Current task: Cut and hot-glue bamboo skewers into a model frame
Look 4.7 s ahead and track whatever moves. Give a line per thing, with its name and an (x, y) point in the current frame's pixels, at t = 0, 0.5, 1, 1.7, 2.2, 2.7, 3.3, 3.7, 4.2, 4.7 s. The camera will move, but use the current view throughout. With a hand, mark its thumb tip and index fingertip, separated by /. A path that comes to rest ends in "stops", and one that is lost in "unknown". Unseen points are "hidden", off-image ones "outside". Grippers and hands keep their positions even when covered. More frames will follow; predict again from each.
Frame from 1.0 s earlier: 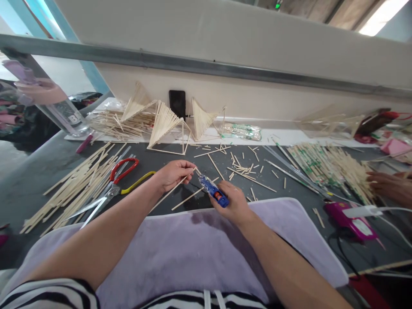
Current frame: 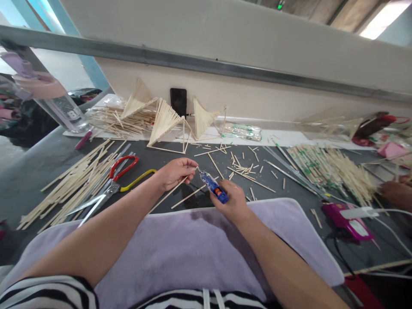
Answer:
blue hot glue gun: (214, 187) (211, 188) (212, 187) (212, 190) (213, 187) (220, 188) (232, 177) (260, 167) (243, 173) (251, 176)
right hand: (214, 194)/(217, 195) (215, 196)/(216, 197) (214, 195)/(216, 194) (214, 196)/(215, 195) (215, 194)/(216, 192) (221, 194)/(223, 193) (235, 184)/(235, 177) (257, 173)/(265, 162) (244, 178)/(249, 168) (210, 188)/(206, 183)

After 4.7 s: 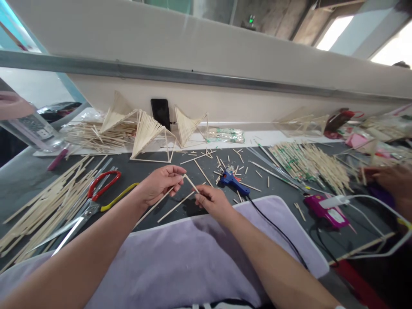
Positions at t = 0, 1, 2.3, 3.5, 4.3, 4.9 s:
bamboo skewer: (160, 201) (168, 188) (192, 192) (194, 192) (194, 194) (194, 196)
bamboo skewer: (196, 190) (198, 191) (212, 211) (213, 215) (214, 218) (211, 221)
left hand: (184, 179)/(184, 173) (186, 180)/(189, 174) (193, 192)/(191, 201) (194, 193)/(192, 202) stops
right hand: (196, 197)/(191, 192) (198, 196)/(194, 194) (201, 191)/(200, 197) (201, 192)/(200, 195) stops

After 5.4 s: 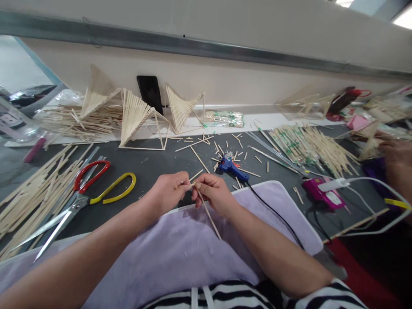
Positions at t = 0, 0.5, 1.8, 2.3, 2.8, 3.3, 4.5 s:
bamboo skewer: (189, 185) (189, 185) (185, 172) (175, 176) (173, 173) (172, 174) (182, 173)
bamboo skewer: (208, 213) (206, 212) (213, 189) (212, 188) (211, 187) (212, 187) (214, 193)
bamboo skewer: (196, 174) (196, 174) (196, 174) (196, 174) (196, 174) (181, 195) (188, 178)
left hand: (188, 186)/(188, 194) (188, 185)/(186, 192) (184, 187)/(181, 189) (165, 189)/(161, 194) (161, 183)/(156, 187) (170, 192)/(170, 197) (183, 173)/(189, 171)
right hand: (197, 184)/(195, 188) (196, 184)/(195, 187) (206, 173)/(207, 165) (204, 175)/(206, 167) (204, 175)/(205, 167) (204, 175)/(206, 166) (206, 171)/(200, 169)

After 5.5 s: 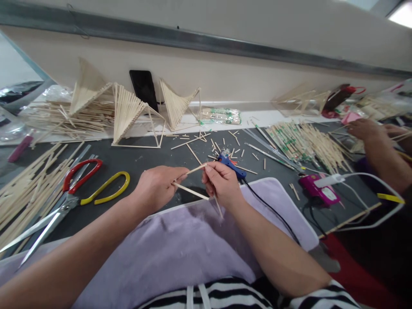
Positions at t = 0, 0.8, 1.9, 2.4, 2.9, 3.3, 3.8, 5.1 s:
bamboo skewer: (183, 175) (175, 183) (176, 182) (173, 184) (164, 190) (168, 189) (166, 187) (191, 214)
bamboo skewer: (215, 195) (213, 202) (208, 203) (208, 206) (206, 202) (204, 205) (210, 195) (221, 187)
bamboo skewer: (189, 191) (185, 197) (187, 197) (184, 190) (169, 170) (178, 182) (174, 175) (196, 146)
left hand: (185, 178)/(188, 177) (183, 181)/(185, 182) (186, 184)/(184, 186) (188, 185)/(186, 187) (189, 179)/(189, 182) (188, 180)/(189, 183) (185, 177)/(184, 184) (211, 175)/(208, 171)
right hand: (207, 167)/(203, 169) (197, 178)/(197, 181) (189, 186)/(186, 193) (193, 182)/(189, 192) (194, 180)/(195, 187) (191, 179)/(192, 187) (206, 165)/(202, 174) (207, 160)/(207, 169)

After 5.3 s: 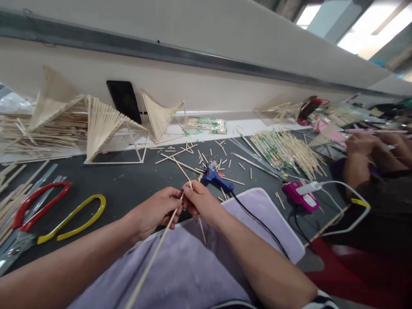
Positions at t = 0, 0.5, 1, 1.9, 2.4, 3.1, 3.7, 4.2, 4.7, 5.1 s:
blue hot glue gun: (216, 178) (216, 178) (212, 173) (199, 176) (233, 166) (201, 178) (202, 181) stops
bamboo skewer: (158, 247) (143, 220) (145, 221) (167, 230) (153, 233) (143, 218) (142, 214) stops
left hand: (185, 204)/(185, 200) (170, 188)/(174, 185) (172, 190)/(176, 185) (192, 219)/(195, 226) (186, 208)/(184, 213) (170, 185)/(171, 189) (168, 182)/(167, 185) stops
right hand: (183, 186)/(183, 192) (179, 198)/(172, 191) (219, 181)/(216, 165) (195, 185)/(197, 170) (220, 172)/(216, 164) (193, 190)/(194, 189) (190, 193)/(196, 195) (189, 193)/(199, 199) stops

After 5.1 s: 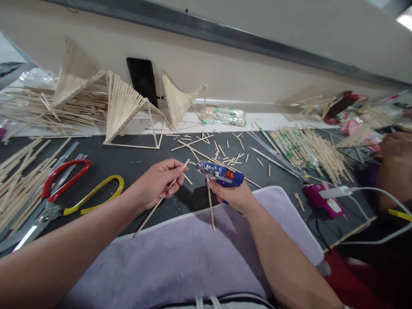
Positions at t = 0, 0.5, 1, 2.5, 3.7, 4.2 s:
blue hot glue gun: (221, 173) (221, 173) (235, 162) (226, 171) (234, 173) (234, 173)
bamboo skewer: (162, 198) (161, 199) (161, 198) (168, 201) (198, 207) (199, 202)
bamboo skewer: (210, 204) (210, 204) (210, 204) (210, 204) (249, 153) (241, 161)
left hand: (187, 169)/(187, 171) (186, 170)/(186, 173) (185, 171)/(187, 174) (195, 176)/(195, 181) (222, 181)/(213, 190) (222, 177)/(218, 177)
right hand: (207, 184)/(216, 190) (208, 183)/(216, 188) (221, 169)/(225, 172) (235, 189)/(232, 193) (251, 160)/(248, 161) (238, 167)/(237, 169)

